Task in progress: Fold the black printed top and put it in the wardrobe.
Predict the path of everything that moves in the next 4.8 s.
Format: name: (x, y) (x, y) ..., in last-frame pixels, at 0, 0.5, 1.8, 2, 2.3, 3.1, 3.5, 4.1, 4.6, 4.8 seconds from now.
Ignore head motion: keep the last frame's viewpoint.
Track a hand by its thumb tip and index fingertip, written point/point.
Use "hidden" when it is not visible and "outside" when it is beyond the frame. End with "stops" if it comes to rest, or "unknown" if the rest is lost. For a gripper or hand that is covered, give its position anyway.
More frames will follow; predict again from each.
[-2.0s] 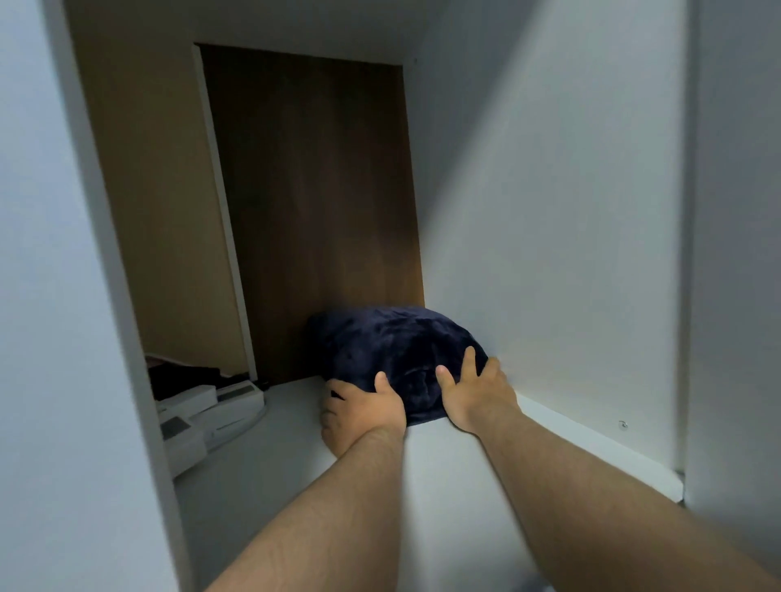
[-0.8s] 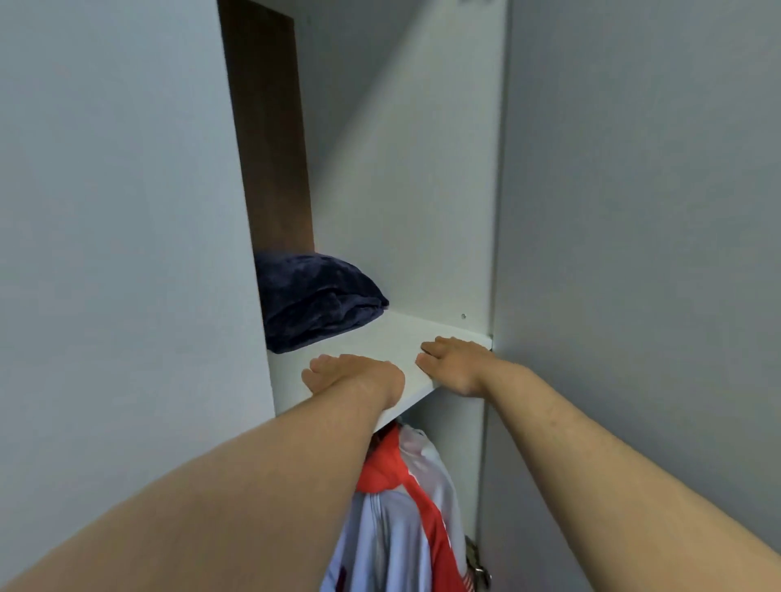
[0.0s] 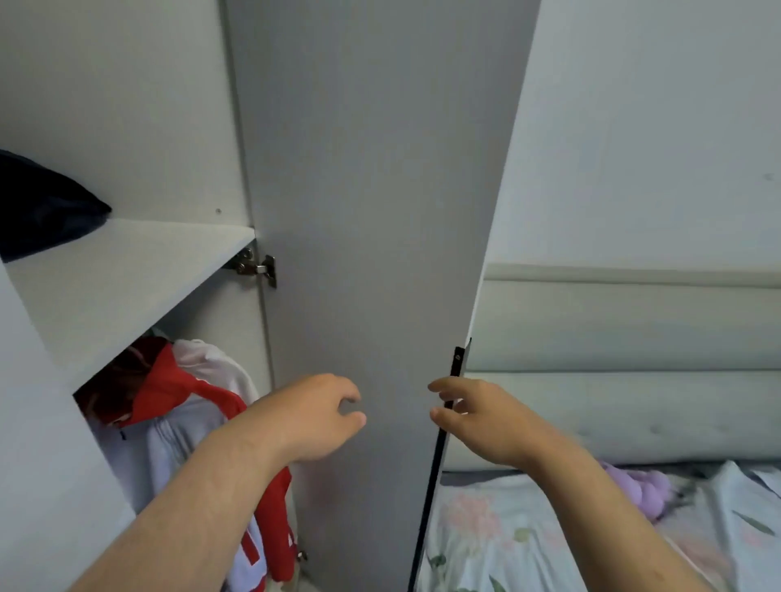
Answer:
left hand: (364, 410)/(360, 391) (504, 432)/(505, 414) outside outside unknown
right hand: (430, 406)/(426, 380) (535, 455)/(529, 438) outside unknown

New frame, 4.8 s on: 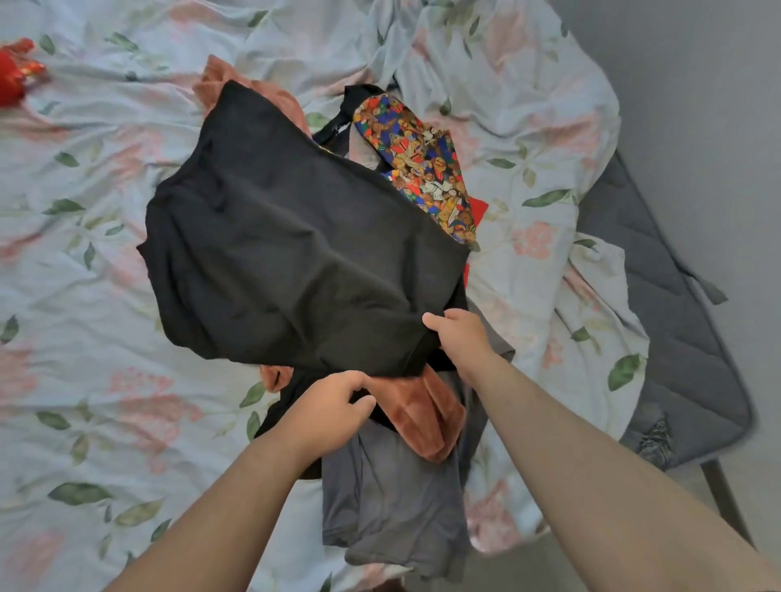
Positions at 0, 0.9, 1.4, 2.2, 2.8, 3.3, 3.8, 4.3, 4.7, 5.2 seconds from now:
black top with teddy bear print: (307, 244) (270, 229) hidden hidden hidden hidden hidden outside outside outside

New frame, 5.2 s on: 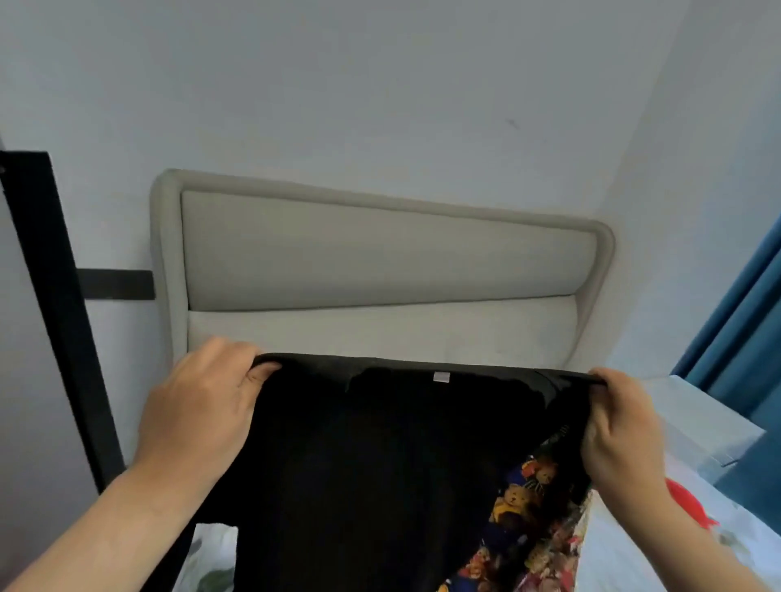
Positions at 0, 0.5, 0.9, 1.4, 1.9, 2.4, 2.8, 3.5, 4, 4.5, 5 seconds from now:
black top with teddy bear print: (384, 507) outside outside outside outside outside outside outside outside outside outside
left hand: (271, 351)/(255, 376) (249, 517)/(238, 546) outside outside (398, 537)/(390, 568) (343, 552)/(350, 574) (374, 532)/(354, 498) outside outside outside outside
right hand: (595, 392)/(579, 379) (535, 456)/(526, 478) (668, 542)/(659, 560) outside (616, 541)/(626, 570) (497, 551)/(492, 530) (449, 537)/(455, 503) outside outside outside outside

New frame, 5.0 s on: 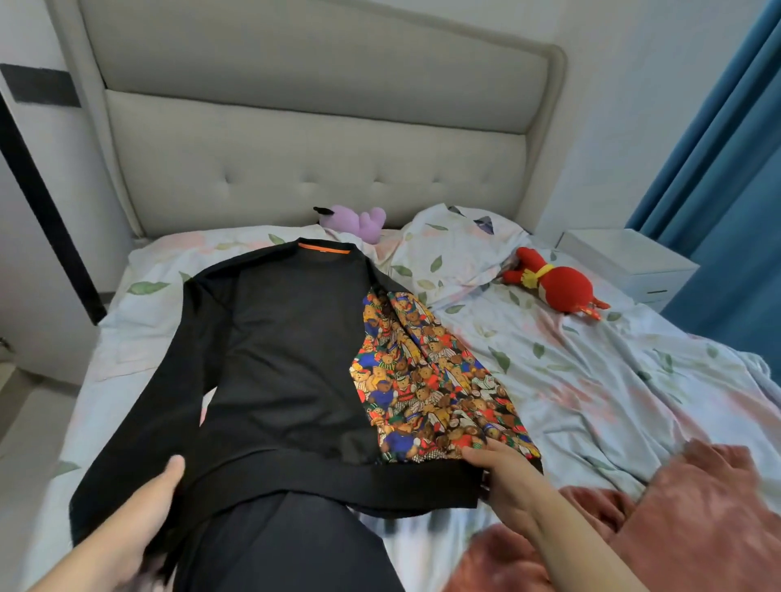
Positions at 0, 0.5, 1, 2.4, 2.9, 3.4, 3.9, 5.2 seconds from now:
black top with teddy bear print: (305, 378) (304, 383) (313, 389) (287, 342) (297, 343) (296, 339) (306, 340) (305, 340)
right hand: (458, 455)/(456, 447) (474, 448)/(477, 454) (484, 486)/(493, 471) (387, 341)/(380, 336) (365, 303)/(346, 275) (393, 268)/(400, 261) (380, 313)/(396, 296) (357, 306)/(371, 288)

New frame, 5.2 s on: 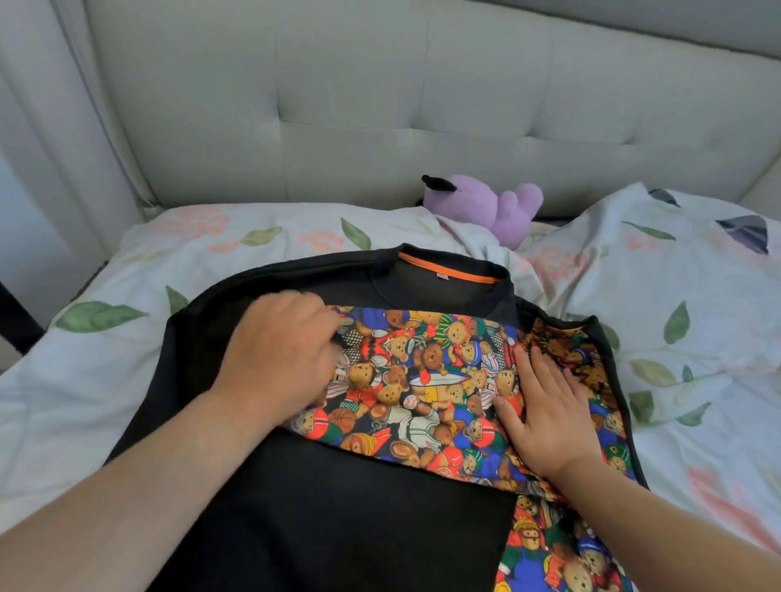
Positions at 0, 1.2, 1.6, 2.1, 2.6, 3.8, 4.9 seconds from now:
black top with teddy bear print: (390, 464) outside outside outside (363, 555) (428, 485) (404, 479)
left hand: (326, 337)/(328, 322) outside outside outside (165, 426)/(206, 390) (294, 294)/(290, 288) (311, 408)/(285, 352)
right hand: (500, 391)/(520, 346) outside outside outside (444, 510)/(414, 486) (566, 358)/(589, 377) (561, 397)/(564, 401)

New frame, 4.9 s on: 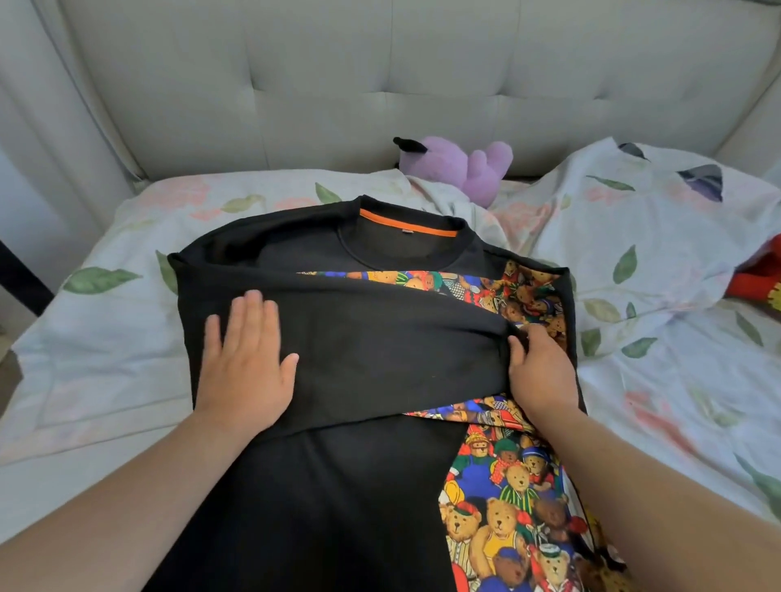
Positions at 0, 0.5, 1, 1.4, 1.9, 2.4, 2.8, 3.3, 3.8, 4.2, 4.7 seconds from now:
black top with teddy bear print: (378, 409) (381, 412) (376, 433) (380, 473) (379, 565) outside hidden hidden outside outside (371, 578)
left hand: (295, 353)/(270, 306) (348, 391)/(333, 320) (329, 433)/(311, 373) outside/(212, 536) outside outside outside unknown
right hand: (517, 337)/(521, 341) (436, 387)/(451, 337) (440, 408)/(460, 361) outside/(489, 535) outside outside unknown

